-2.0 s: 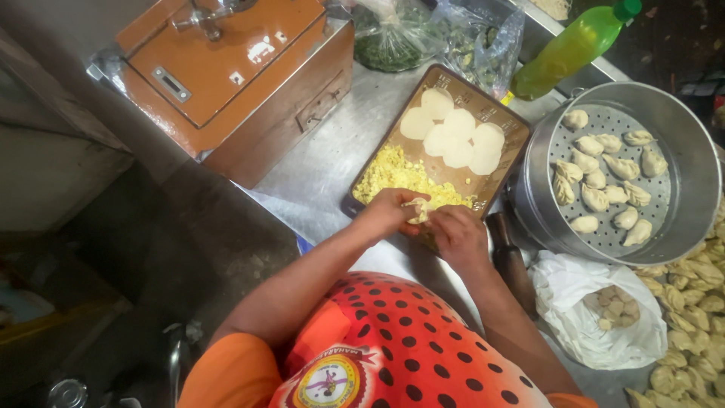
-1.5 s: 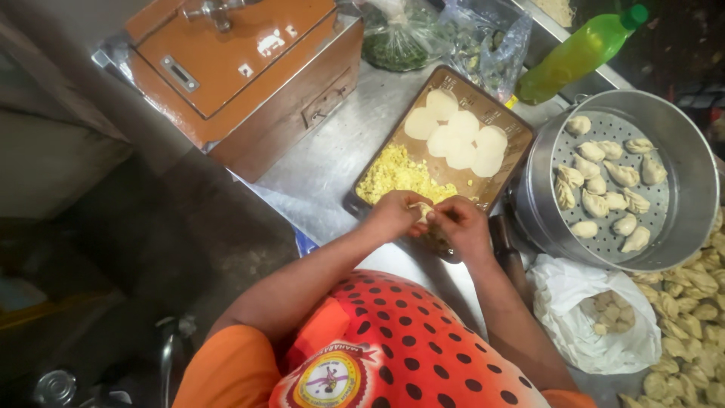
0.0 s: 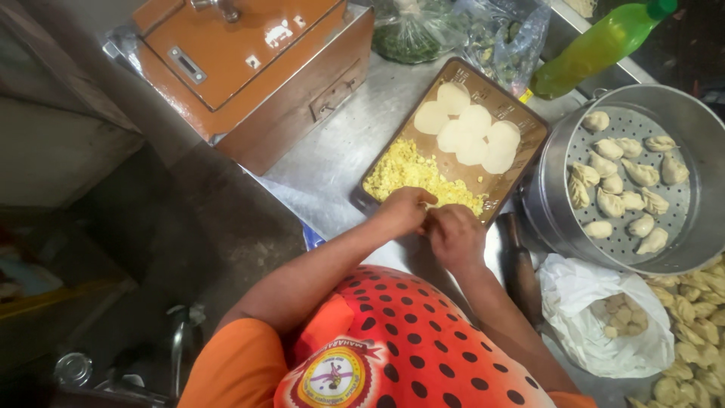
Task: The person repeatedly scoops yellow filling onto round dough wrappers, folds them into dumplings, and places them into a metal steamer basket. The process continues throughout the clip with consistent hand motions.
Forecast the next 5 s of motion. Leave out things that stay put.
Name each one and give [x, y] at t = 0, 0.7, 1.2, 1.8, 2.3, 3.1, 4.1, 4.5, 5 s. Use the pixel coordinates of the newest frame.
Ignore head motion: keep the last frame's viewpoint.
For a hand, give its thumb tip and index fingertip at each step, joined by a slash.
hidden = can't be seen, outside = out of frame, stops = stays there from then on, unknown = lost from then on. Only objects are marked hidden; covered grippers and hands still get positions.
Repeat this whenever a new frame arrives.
pleated dumpling: [428, 211] [432, 211] [433, 212] [440, 208] [437, 209] [438, 210] [438, 220] [436, 218] [631, 188]
right hand: [435, 221]/[433, 212] [443, 216]/[443, 212] [440, 212]/[443, 203] [453, 202]/[455, 203] [444, 207]/[448, 205] [435, 220]/[444, 198] [447, 229]/[472, 194] [456, 227]/[472, 198] [624, 180]/[653, 168]

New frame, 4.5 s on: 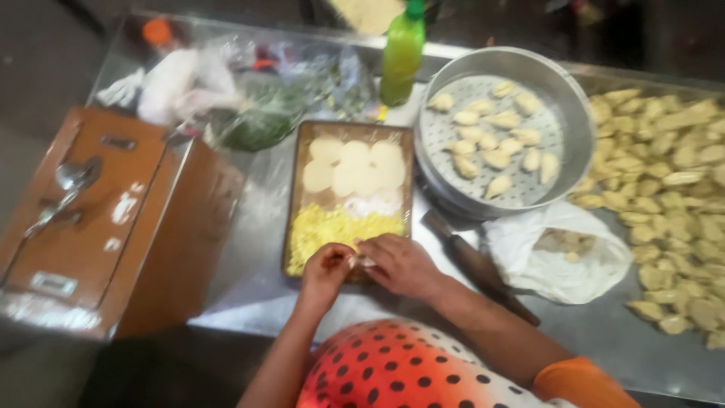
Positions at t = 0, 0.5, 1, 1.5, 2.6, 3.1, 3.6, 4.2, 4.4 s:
pleated dumpling: [361, 260] [488, 137] [468, 147] stops
round dough wrapper: [365, 180] [365, 180] [365, 180] [365, 180] [365, 180] [365, 180] [361, 203] [310, 255] [289, 255]
left hand: [350, 260]/[349, 252] [347, 263]/[346, 252] [323, 263]/[325, 257] [325, 274]/[325, 267] [323, 281]/[327, 269] [322, 281]/[326, 270] [325, 274]/[328, 265] [298, 256]/[304, 242] [283, 258]/[286, 244]
right hand: [369, 268]/[362, 239] [473, 140]/[487, 119] [392, 198]/[389, 184] [359, 172]/[358, 168] [367, 174]/[372, 169] [368, 173]/[371, 169] [364, 209]/[363, 208] [334, 272]/[329, 263] [342, 255]/[332, 241]

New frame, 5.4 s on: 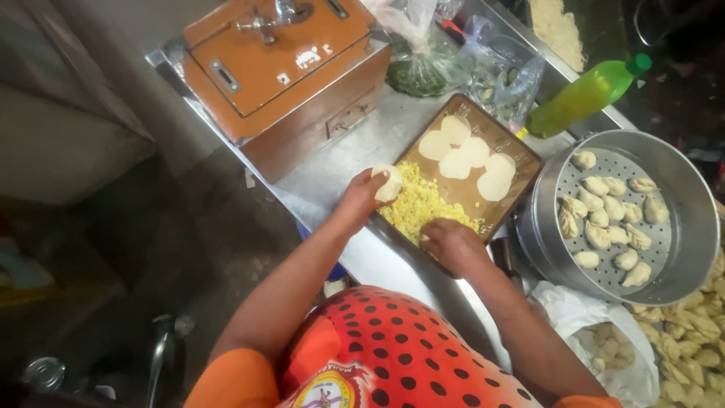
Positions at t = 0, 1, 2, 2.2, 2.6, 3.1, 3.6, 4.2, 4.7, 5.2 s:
round dough wrapper: [385, 182] [387, 203] [384, 202] [380, 200] [382, 202] [406, 216] [404, 218] [408, 218] [414, 217] [419, 217]
left hand: [384, 174]/[392, 173] [376, 182]/[394, 187] [372, 181]/[389, 185] [368, 181]/[386, 187] [371, 183]/[386, 185] [396, 190]/[416, 200] [399, 193]/[415, 204] [398, 198]/[409, 201] [405, 202]/[417, 204] [425, 214]/[427, 209]
right hand: [425, 243]/[422, 228] [429, 245]/[425, 241] [417, 244]/[413, 224] [417, 246]/[411, 230] [423, 252]/[418, 246] [422, 221]/[423, 209] [419, 224]/[418, 213] [419, 224]/[419, 216] [437, 219]/[435, 208] [433, 239]/[439, 223]

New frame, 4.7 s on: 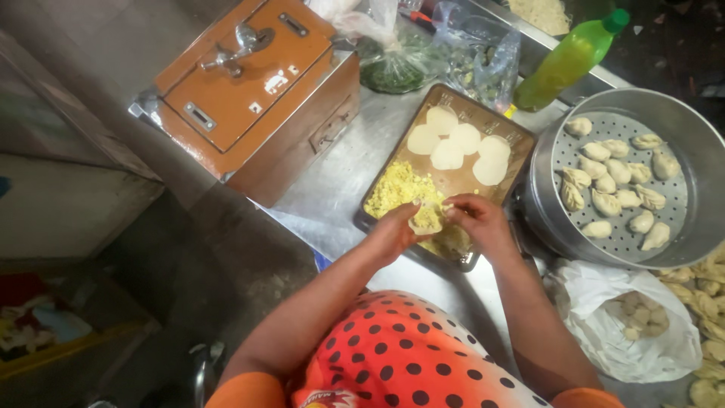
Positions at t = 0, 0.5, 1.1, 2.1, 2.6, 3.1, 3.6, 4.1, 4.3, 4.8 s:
round dough wrapper: [426, 218] [431, 217] [437, 223] [439, 215] [435, 218] [439, 223] [444, 221] [435, 222] stops
left hand: [414, 205]/[427, 204] [435, 213]/[438, 207] [438, 219]/[442, 215] [434, 207]/[439, 204] [436, 211]/[442, 208] [443, 221]/[448, 219] [440, 216]/[448, 214] [435, 217]/[443, 215] [435, 225]/[444, 218] [433, 219]/[438, 220]
right hand: [449, 216]/[445, 205] [448, 237]/[452, 219] [452, 233]/[451, 225] [459, 233]/[458, 213] [449, 234]/[453, 219] [458, 230]/[459, 228] [457, 223]/[456, 222] [452, 236]/[452, 223] [448, 233]/[450, 227] [447, 224]/[449, 221]

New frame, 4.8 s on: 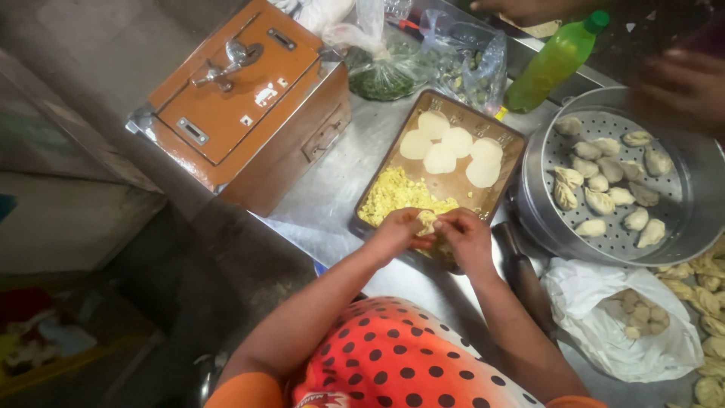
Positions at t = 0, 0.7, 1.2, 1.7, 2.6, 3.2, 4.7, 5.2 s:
left hand: [425, 222]/[430, 223] [422, 223]/[430, 216] [422, 225]/[431, 217] [419, 222]/[430, 214] [417, 222]/[426, 208] [422, 222]/[430, 209] [421, 224]/[427, 223] [418, 218]/[424, 220]
right hand: [438, 226]/[440, 223] [432, 236]/[432, 228] [433, 228]/[435, 226] [433, 232]/[432, 225] [434, 228]/[433, 223] [434, 229]/[435, 221] [433, 235]/[431, 219] [441, 244]/[452, 217]

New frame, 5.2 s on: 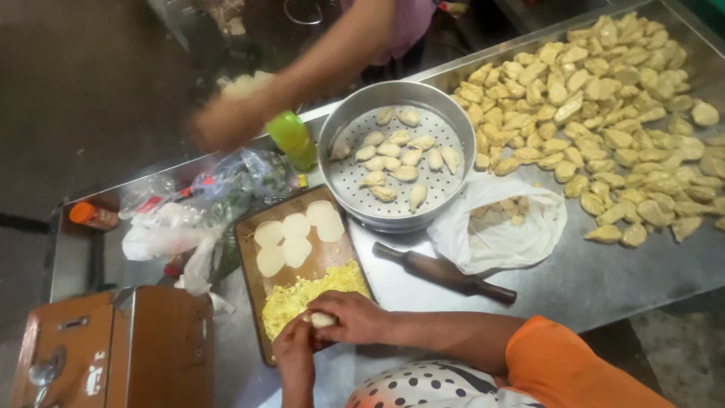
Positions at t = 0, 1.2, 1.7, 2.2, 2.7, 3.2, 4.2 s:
round dough wrapper: [322, 321] [328, 322] [354, 245] [366, 203] [357, 210] stops
left hand: [307, 319]/[316, 313] [316, 325]/[318, 319] [317, 330]/[316, 317] [318, 331]/[318, 318] [312, 334]/[312, 322] stops
right hand: [321, 334]/[312, 305] [331, 334]/[316, 315] [349, 261]/[342, 240] [338, 213]/[335, 201] [291, 248]/[283, 241] [292, 242]/[289, 240] [288, 246]/[290, 245]

